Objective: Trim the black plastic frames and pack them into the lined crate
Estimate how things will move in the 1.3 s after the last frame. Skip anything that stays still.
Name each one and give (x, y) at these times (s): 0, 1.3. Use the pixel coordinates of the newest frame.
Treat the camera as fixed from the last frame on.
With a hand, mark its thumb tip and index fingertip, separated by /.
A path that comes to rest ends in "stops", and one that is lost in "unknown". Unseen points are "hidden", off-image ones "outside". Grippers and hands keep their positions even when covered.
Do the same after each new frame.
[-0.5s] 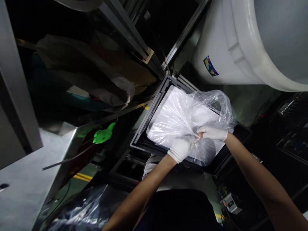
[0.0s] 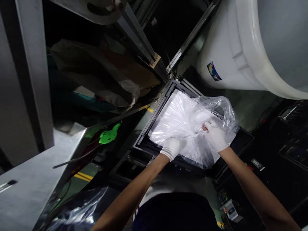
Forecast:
right hand: (205, 126)/(204, 125) (199, 143)/(199, 147)

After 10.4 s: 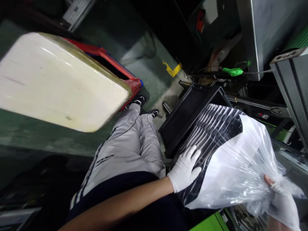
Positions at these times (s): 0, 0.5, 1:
clear plastic bag of stacked black frames: (231, 160) (224, 137) (203, 126)
left hand: (199, 168)/(200, 151) (195, 181)/(195, 153) (182, 157)/(188, 145)
right hand: (261, 173)/(263, 169) (250, 148)/(250, 145) (203, 128)/(206, 127)

